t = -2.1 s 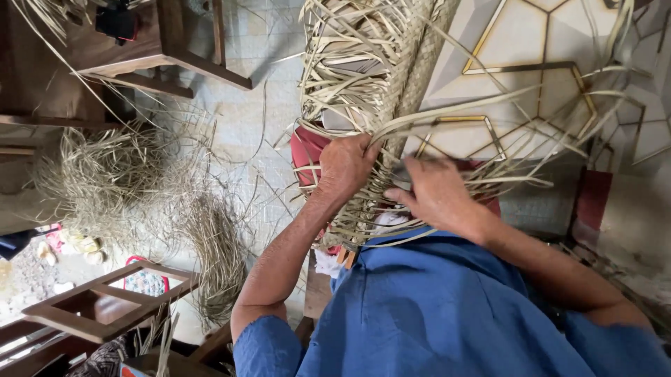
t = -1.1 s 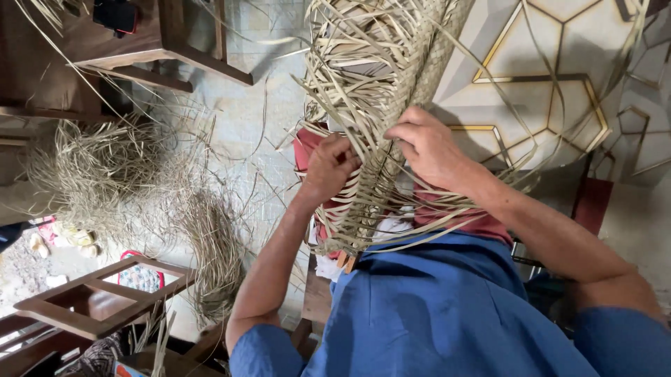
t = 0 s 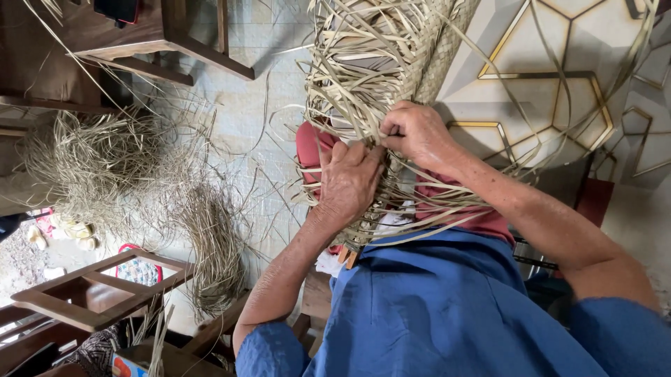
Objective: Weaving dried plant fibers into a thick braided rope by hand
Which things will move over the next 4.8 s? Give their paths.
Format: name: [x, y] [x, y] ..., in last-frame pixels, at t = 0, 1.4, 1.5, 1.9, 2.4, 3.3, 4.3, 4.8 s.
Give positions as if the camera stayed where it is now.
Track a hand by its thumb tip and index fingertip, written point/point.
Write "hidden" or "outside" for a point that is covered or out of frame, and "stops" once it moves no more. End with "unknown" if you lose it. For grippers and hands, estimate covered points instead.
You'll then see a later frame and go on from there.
left hand: [383, 165]/[384, 148] [67, 298]/[66, 281] [39, 270]/[50, 257] [284, 147]/[282, 150] [377, 159]/[366, 156] [354, 166]/[358, 169] [360, 164]/[363, 167] [369, 156]/[364, 166]
right hand: [380, 147]/[385, 135] [383, 150]/[381, 148] [382, 147]/[378, 146] [394, 135]/[382, 122] [393, 136]/[384, 122] [347, 123]/[349, 110] [364, 133]/[366, 131] [381, 174]/[387, 174]

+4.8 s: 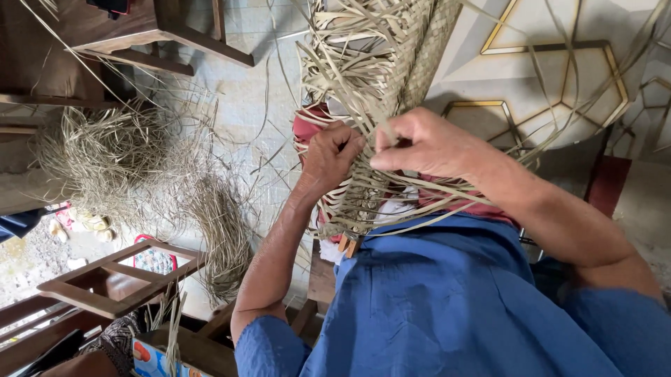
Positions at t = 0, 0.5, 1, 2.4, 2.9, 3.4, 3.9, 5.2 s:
left hand: [364, 143]/[359, 153] [363, 145]/[360, 153] [366, 153]/[356, 158] [371, 138]/[357, 155] [373, 142]/[355, 154] [372, 139]/[362, 156] [374, 133]/[363, 153] [380, 138]/[367, 149]
right hand: [374, 161]/[381, 161] [381, 157]/[383, 157] [374, 98]/[363, 96] [387, 153]/[397, 150] [386, 131]/[382, 131] [373, 124]/[373, 123] [392, 158]/[397, 155] [384, 110]/[383, 110]

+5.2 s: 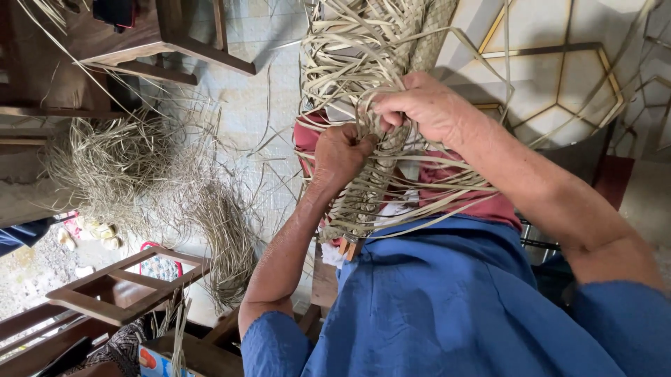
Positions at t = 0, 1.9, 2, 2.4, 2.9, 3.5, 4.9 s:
left hand: [376, 139]/[363, 150] [382, 122]/[374, 137] [382, 119]/[374, 139] [376, 119]/[371, 133] [266, 32]/[265, 55] [357, 133]/[366, 132] [337, 150]/[331, 143]
right hand: [379, 112]/[378, 112] [577, 30]/outside [516, 80]/outside [408, 177]/[419, 183] [407, 176]/[414, 177] [380, 123]/[373, 115] [380, 129]/[377, 124]

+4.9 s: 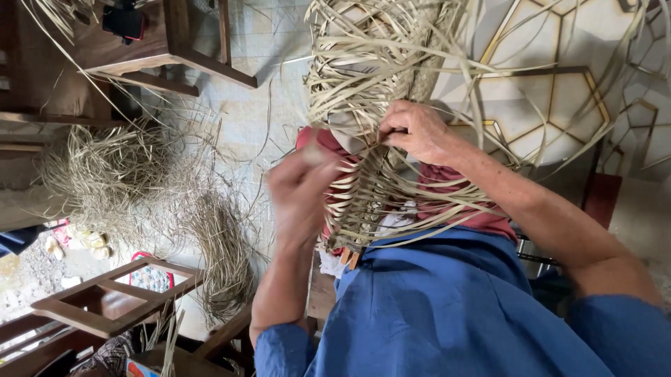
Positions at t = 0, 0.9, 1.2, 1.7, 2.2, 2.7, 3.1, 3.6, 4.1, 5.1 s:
left hand: [344, 160]/[339, 153] [367, 142]/[360, 144] [361, 154]/[353, 156] [356, 159]/[359, 157] [355, 152]/[347, 162] [357, 155]/[363, 156] [365, 151]/[361, 159] [365, 153]/[363, 158] [366, 154]/[366, 160] [370, 146]/[363, 159]
right hand: [382, 142]/[379, 137] [388, 132]/[374, 113] [385, 128]/[375, 112] [356, 130]/[360, 128] [377, 62]/[387, 47] [379, 165]/[393, 170] [378, 166]/[382, 166] [380, 164]/[383, 165] [373, 131]/[377, 131] [387, 159]/[393, 169]

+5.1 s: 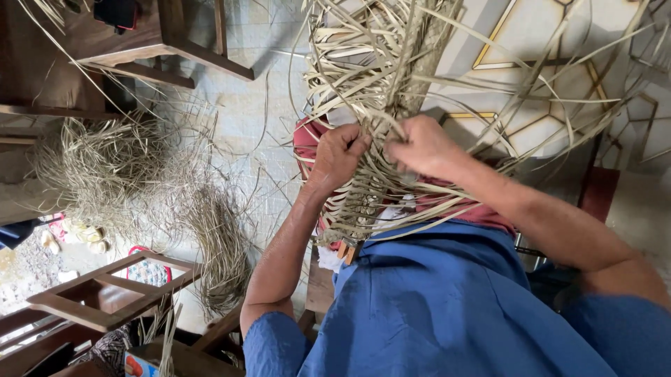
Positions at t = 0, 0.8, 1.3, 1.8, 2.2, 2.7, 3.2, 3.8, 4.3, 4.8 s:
left hand: [368, 139]/[361, 152] [368, 140]/[355, 156] [369, 140]/[358, 157] [375, 139]/[363, 153] [373, 138]/[363, 150] [371, 134]/[352, 148] [375, 134]/[364, 151] [381, 127]/[370, 144] [382, 132]/[381, 133] [386, 129]/[377, 137]
right hand: [385, 152]/[391, 163] [378, 126]/[389, 134] [385, 135]/[397, 137] [385, 150]/[401, 140] [385, 149]/[399, 140] [382, 105]/[368, 105] [378, 122]/[378, 126] [380, 152]/[400, 153] [528, 50]/[552, 63] [613, 115]/[637, 122]

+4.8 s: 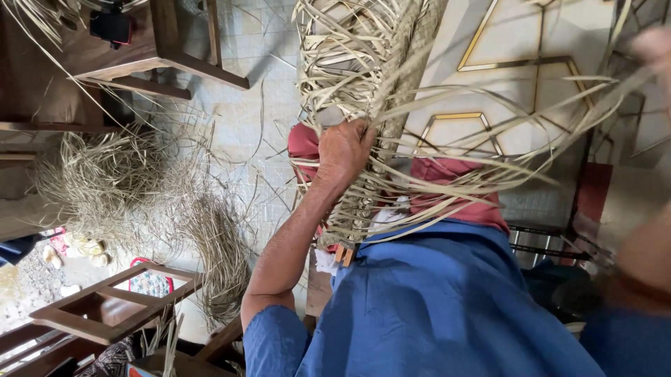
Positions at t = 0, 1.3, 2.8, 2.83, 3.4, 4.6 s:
left hand: [376, 133]/[368, 141] [340, 145]/[342, 143] [218, 180]/[213, 183] [171, 203]/[163, 200] [362, 128]/[353, 130] [350, 150]/[354, 151]
right hand: [582, 113]/[606, 118] [385, 131]/[379, 125] [367, 142]/[363, 136] [367, 142]/[364, 137] [387, 115]/[382, 101] [343, 121]/[345, 124]

